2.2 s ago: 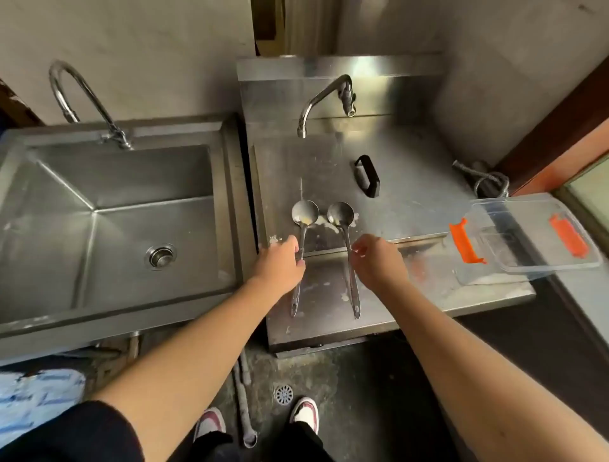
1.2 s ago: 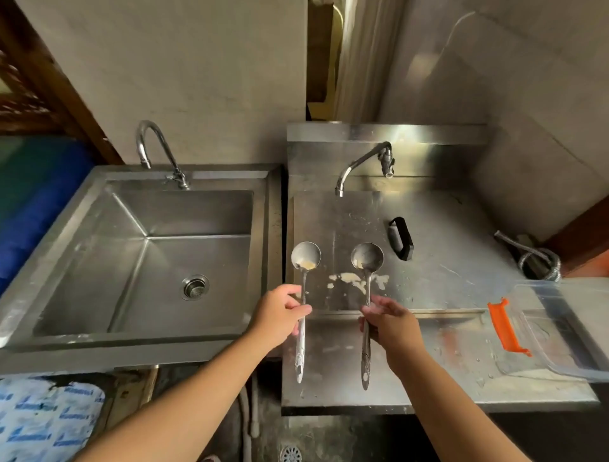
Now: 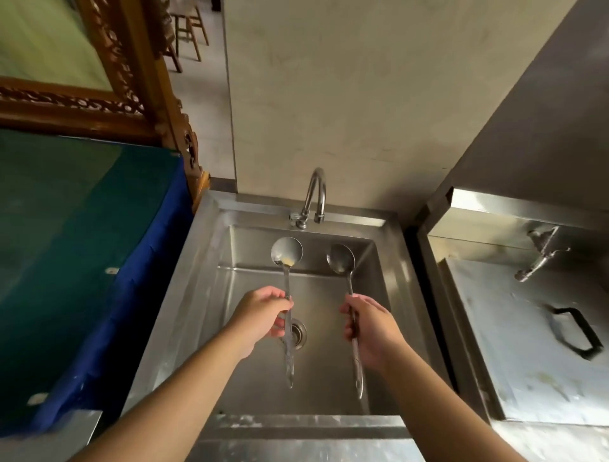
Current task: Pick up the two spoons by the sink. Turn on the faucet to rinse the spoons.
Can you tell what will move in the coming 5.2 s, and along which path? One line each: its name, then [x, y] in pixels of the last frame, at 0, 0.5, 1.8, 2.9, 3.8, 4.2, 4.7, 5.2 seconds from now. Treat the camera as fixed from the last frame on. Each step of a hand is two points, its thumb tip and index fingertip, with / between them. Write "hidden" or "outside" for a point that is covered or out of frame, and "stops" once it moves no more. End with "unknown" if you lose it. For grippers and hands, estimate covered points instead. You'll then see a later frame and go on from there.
steel ladle spoon: [287, 293] [328, 278] [321, 267] [327, 253] [328, 257] [320, 263] stops
steel ladle spoon: [351, 295] [351, 280] [344, 258] [350, 248] [351, 252] [342, 258] stops
left hand: [291, 303]/[289, 302] [344, 294]/[336, 293] [294, 230]/[293, 215] [294, 221]/[290, 221] [302, 232]/[307, 225] [319, 254]/[311, 240] [308, 236]/[312, 236] [317, 250]/[314, 230]
right hand: [347, 305]/[346, 303] [351, 280]/[345, 284] [328, 263]/[343, 270] [333, 251]/[347, 253] [335, 257]/[347, 256] [328, 266]/[333, 264] stops

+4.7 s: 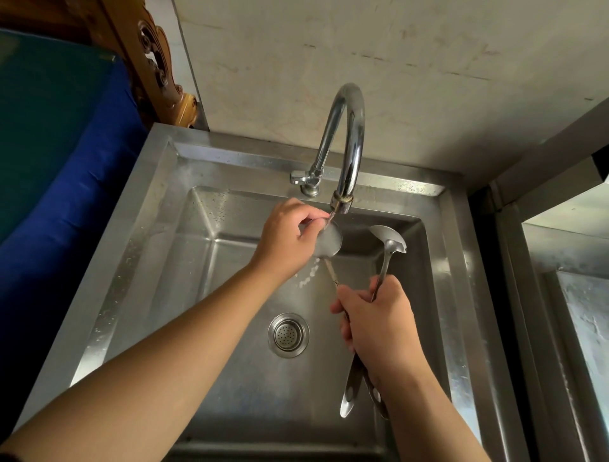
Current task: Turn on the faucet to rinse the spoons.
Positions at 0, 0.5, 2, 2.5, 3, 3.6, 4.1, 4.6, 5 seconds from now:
steel ladle spoon: [333, 274] [336, 273] [332, 277] [330, 271] [329, 275] [334, 275] [333, 277] [330, 282] [325, 285]
steel ladle spoon: [383, 275] [381, 275] [378, 278] [378, 274] [378, 280] [378, 291] [374, 286] [372, 291] [370, 295]
left hand: [316, 220]/[323, 221] [330, 250]/[328, 213] [344, 228]/[333, 215] [316, 241]/[326, 199] [335, 220]/[332, 206] [308, 236]/[313, 224] [342, 253]/[333, 221] [345, 232]/[327, 215] [319, 206]/[327, 217]
right hand: [346, 290]/[360, 290] [347, 287]/[362, 288] [340, 292]/[358, 296] [340, 286]/[365, 288] [338, 290]/[360, 298] [333, 290]/[363, 305] [329, 290]/[360, 303] [329, 300]/[357, 317] [329, 304]/[360, 317]

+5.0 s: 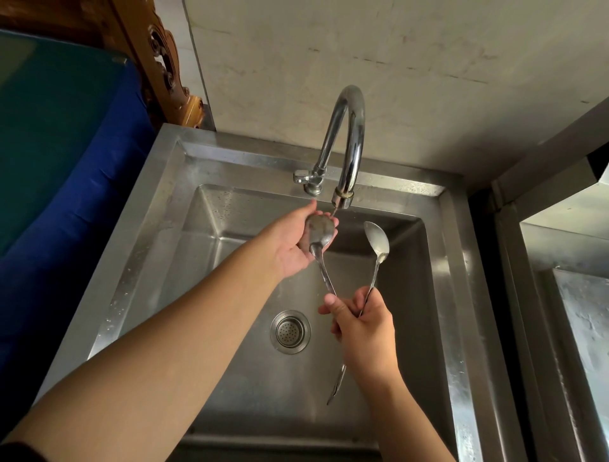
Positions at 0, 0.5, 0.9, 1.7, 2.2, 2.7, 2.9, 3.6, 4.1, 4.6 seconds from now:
steel ladle spoon: [326, 279] [336, 263] [326, 271] [332, 275] [314, 274] [302, 284] [298, 290] [312, 305] [319, 285] [307, 298]
steel ladle spoon: [370, 289] [367, 282] [364, 283] [357, 252] [334, 245] [326, 251] [318, 253] [318, 265] [329, 252] [319, 257]
left hand: [322, 204]/[329, 214] [350, 237]/[338, 208] [339, 207]/[342, 211] [302, 246]/[312, 222] [300, 246]/[307, 232] [340, 245]/[324, 210] [351, 229]/[326, 208] [322, 205]/[328, 221] [345, 242]/[333, 214] [336, 204]/[335, 212]
right hand: [330, 298]/[360, 310] [331, 278]/[358, 292] [323, 292]/[352, 304] [355, 256]/[346, 282] [334, 248]/[322, 272] [321, 253]/[314, 283] [314, 259]/[308, 289] [316, 270]/[299, 305] [326, 256]/[318, 292] [315, 262]/[307, 303]

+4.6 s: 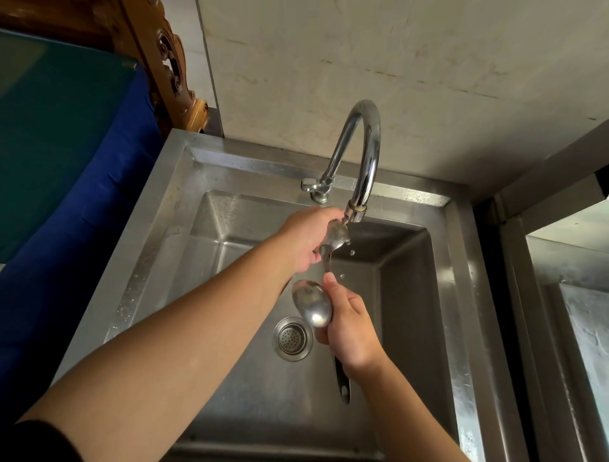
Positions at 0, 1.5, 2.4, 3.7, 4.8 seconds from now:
steel ladle spoon: [316, 309] [327, 289] [331, 288] [342, 278] [332, 287]
steel ladle spoon: [328, 268] [345, 275] [344, 274] [346, 265] [345, 268]
left hand: [346, 214]/[344, 222] [327, 265]/[339, 229] [325, 227]/[338, 227] [327, 238]/[344, 210] [331, 241]/[341, 212]
right hand: [325, 274]/[316, 314] [342, 292]/[335, 304] [346, 294]/[335, 310] [347, 285]/[330, 299] [342, 280]/[335, 297]

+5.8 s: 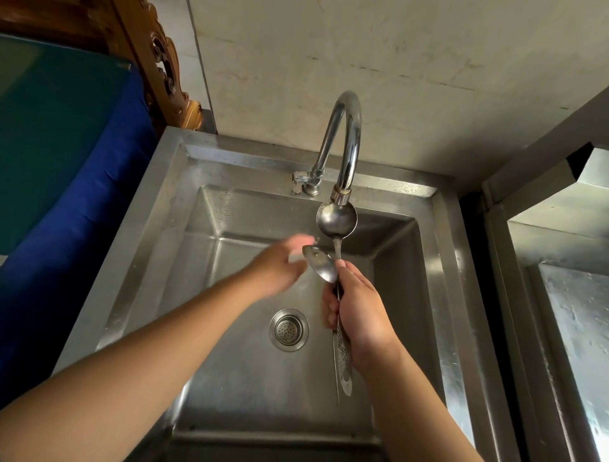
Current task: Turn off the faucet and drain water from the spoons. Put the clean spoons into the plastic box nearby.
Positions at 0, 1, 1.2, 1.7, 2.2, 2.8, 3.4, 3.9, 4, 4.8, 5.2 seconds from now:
steel ladle spoon: [327, 270] [261, 296] [252, 262] hidden hidden hidden hidden outside outside outside outside
steel ladle spoon: [338, 254] [389, 311] [447, 306] hidden hidden hidden hidden hidden hidden outside outside
left hand: [307, 264]/[314, 247] [267, 337]/[277, 340] [242, 305]/[203, 363] unknown
right hand: [337, 266]/[330, 284] [392, 326]/[371, 334] [451, 323]/[430, 347] unknown

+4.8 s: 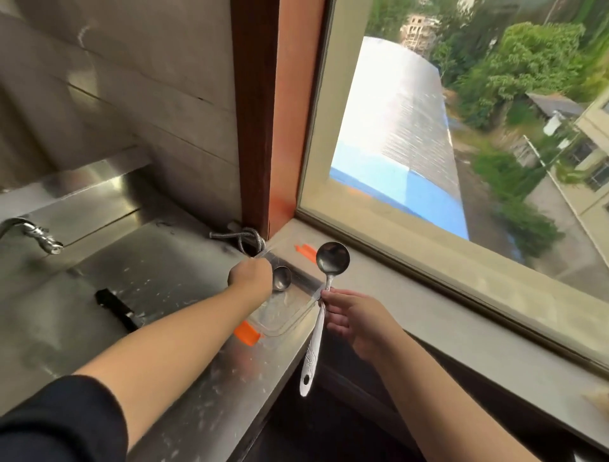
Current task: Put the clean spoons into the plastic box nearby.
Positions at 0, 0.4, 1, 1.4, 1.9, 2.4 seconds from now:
steel ladle spoon: [276, 281] [278, 286] [264, 293] stops
steel ladle spoon: [322, 310] [335, 305] [300, 295] [270, 304] [268, 319] [282, 322]
left hand: [251, 280]/[255, 278] [271, 281]/[271, 280] [276, 336]/[281, 323] [252, 325]/[255, 315] [260, 324]/[263, 322] [258, 339]/[257, 329]
right hand: [319, 295]/[318, 294] [334, 297]/[331, 296] [302, 288]/[302, 286] [275, 287]/[284, 285] [271, 300]/[288, 315] [280, 305]/[293, 306]

